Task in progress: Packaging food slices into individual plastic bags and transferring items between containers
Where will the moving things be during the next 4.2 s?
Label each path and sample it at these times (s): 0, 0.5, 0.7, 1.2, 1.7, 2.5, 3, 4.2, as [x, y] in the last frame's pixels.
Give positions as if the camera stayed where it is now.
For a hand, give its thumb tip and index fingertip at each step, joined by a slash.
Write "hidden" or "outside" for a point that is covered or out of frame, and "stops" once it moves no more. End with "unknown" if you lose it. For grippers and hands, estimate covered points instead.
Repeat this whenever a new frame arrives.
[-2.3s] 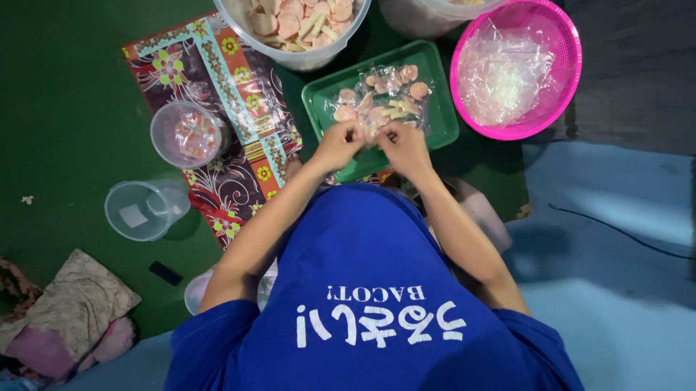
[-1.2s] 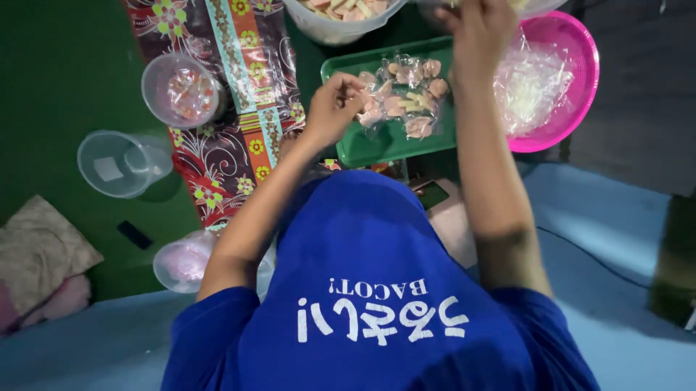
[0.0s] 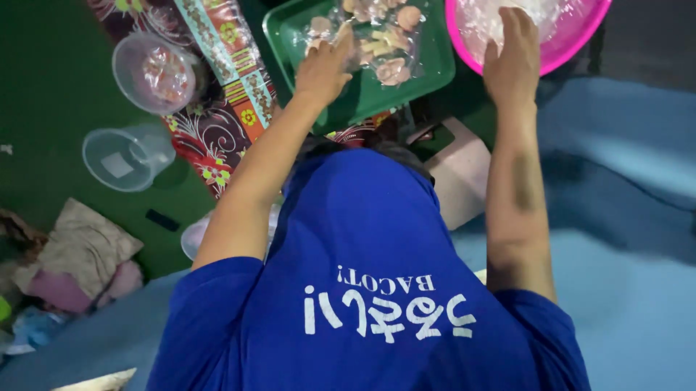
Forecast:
clear bag of pink slices: [343, 52] [330, 49] [338, 55] [340, 44] [351, 63] [348, 51] [350, 51] [368, 52]
left hand: [347, 75]/[349, 39] [328, 65]/[327, 41] [326, 77]/[328, 56] [326, 63]/[327, 62] [341, 85]/[340, 82] [334, 75]/[329, 75] [321, 48]/[320, 44] [344, 60]/[343, 47]
right hand: [494, 42]/[501, 10] [416, 76]/[414, 54] [353, 88]/[350, 38] [349, 47]/[362, 35] [353, 74]/[348, 71] [361, 63]/[365, 67] [351, 60]/[367, 38] [374, 56]/[382, 43]

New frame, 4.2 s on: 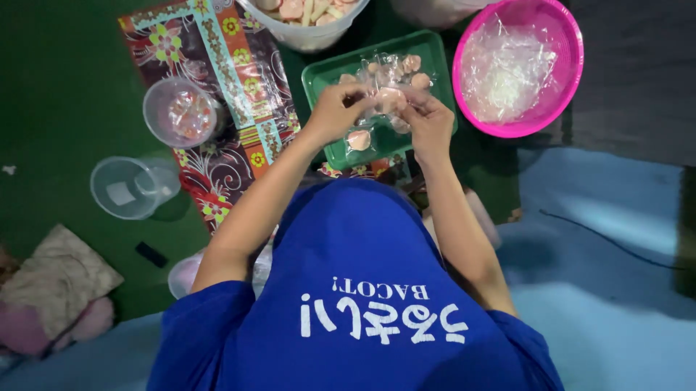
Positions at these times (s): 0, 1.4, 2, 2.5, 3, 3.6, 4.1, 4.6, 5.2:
clear bag with round pink slice: [359, 139] [363, 138] [375, 114] [369, 87] [379, 93] [503, 101] [502, 76] hidden hidden
clear bag of yellow sticks and pink slice: [407, 95] [407, 95] [407, 95] [407, 95] [407, 95] [407, 95] [407, 95] [417, 83] [390, 93]
left hand: [374, 100]/[374, 91] [357, 131]/[356, 124] [368, 126]/[367, 123] [355, 104]/[357, 110] [368, 106]/[367, 92] [317, 5]/outside [356, 125]/[358, 106] [382, 92]/[383, 95] [374, 128]/[369, 126]
right hand: [398, 101]/[405, 92] [449, 122]/[451, 112] [378, 118]/[378, 117] [373, 111]/[382, 100] [390, 97]/[394, 91] [503, 102]/[526, 99] [483, 86]/[494, 69] [451, 149]/[453, 141] [385, 123]/[386, 124]

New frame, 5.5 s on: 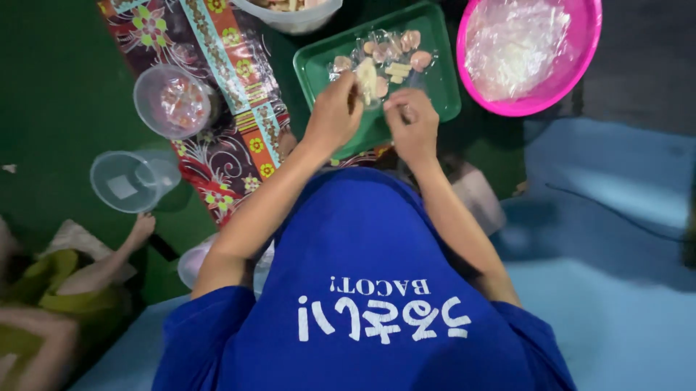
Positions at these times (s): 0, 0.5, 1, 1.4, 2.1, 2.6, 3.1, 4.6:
clear bag of yellow sticks and pink slice: [370, 84] [340, 45] outside outside [509, 38] hidden hidden hidden
clear bag of pink slices: [378, 49] [378, 49] [378, 49] [378, 49] [378, 49] [370, 42] [382, 86] [376, 103]
left hand: [360, 97]/[356, 95] [323, 37]/[319, 22] [303, 93]/[301, 89] [295, 104]/[292, 94] [333, 95]/[340, 81] [360, 50]/[358, 50] [376, 98]/[377, 94] [365, 109]/[358, 108]
right hand: [388, 101]/[391, 101] [394, 34]/[390, 31] outside outside [516, 61]/[507, 48] [471, 120]/[467, 110] [383, 100]/[388, 84] [376, 112]/[377, 111]

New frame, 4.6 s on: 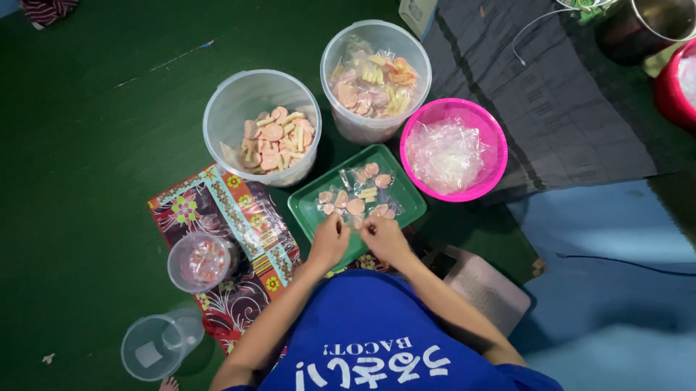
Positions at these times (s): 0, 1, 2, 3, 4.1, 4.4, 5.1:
clear bag of pink slices: [357, 223] [321, 169] hidden hidden hidden hidden hidden
clear bag of pink slices: [327, 203] [327, 203] [327, 203] [329, 188] [340, 208] [336, 207] [331, 195]
left hand: [349, 229]/[344, 230] [298, 166]/[296, 161] [293, 232]/[291, 227] [336, 195]/[334, 197] [339, 220]/[340, 221] [335, 221]/[333, 217] [315, 198]/[314, 191]
right hand: [358, 229]/[360, 228] [338, 165]/[339, 157] [380, 100]/[382, 103] [414, 203]/[407, 196] [342, 216]/[343, 215] [341, 221]/[344, 221] [343, 193]/[343, 192]

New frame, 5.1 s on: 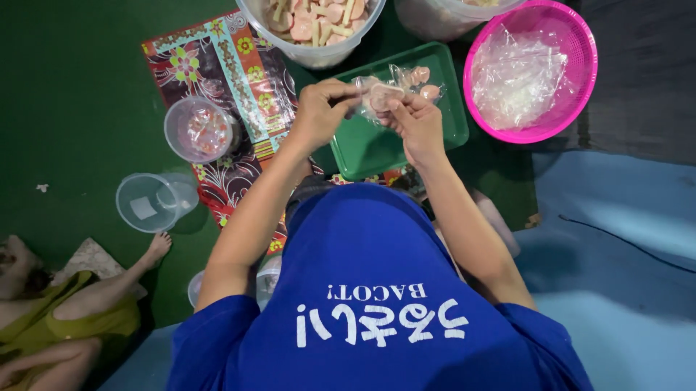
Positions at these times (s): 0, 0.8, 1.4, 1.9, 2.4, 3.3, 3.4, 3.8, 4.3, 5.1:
clear bag of pink slices: [380, 100] [400, 104] hidden hidden hidden hidden hidden hidden hidden hidden
clear bag with round pink slice: [389, 114] [389, 114] [389, 114] [393, 106] [387, 169] [380, 126] [383, 112] [375, 115] [474, 95] hidden
left hand: [360, 100]/[363, 91] [374, 93]/[377, 91] [384, 109]/[382, 93] [388, 110]/[386, 106] [382, 168]/[384, 163] [362, 130]/[376, 129] [361, 124]/[380, 125] [367, 123]/[365, 111] [325, 30]/[299, 18] [363, 108]/[370, 82]
right hand: [393, 101]/[392, 99] [425, 111]/[422, 109] [502, 144]/[506, 141] [463, 170]/[465, 167] [393, 172]/[392, 164] [380, 131]/[386, 129] [397, 120]/[403, 91] [384, 116]/[379, 108] [480, 114]/[499, 103] unknown

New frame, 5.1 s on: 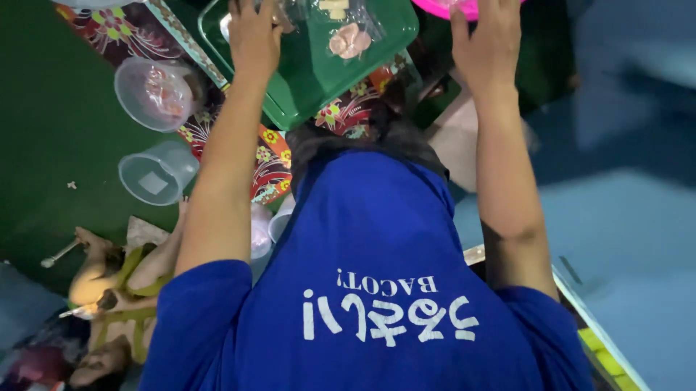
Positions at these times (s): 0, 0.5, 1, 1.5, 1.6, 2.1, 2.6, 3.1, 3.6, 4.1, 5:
clear bag of small pink slices: [281, 15] outside [311, 62] [280, 54] [277, 66] [277, 54] [225, 21] outside outside outside hidden
clear bag of pale yellow sticks: [334, 8] [334, 8] hidden hidden hidden hidden hidden hidden hidden hidden outside
left hand: [280, 30]/outside [276, 16]/outside [306, 70]/[296, 46] [287, 77]/[288, 73] [295, 83]/[296, 79] [263, 76]/[260, 77] [191, 58]/[186, 47] [91, 32]/[80, 17] [160, 92]/[159, 85] [266, 82]/[269, 68] outside

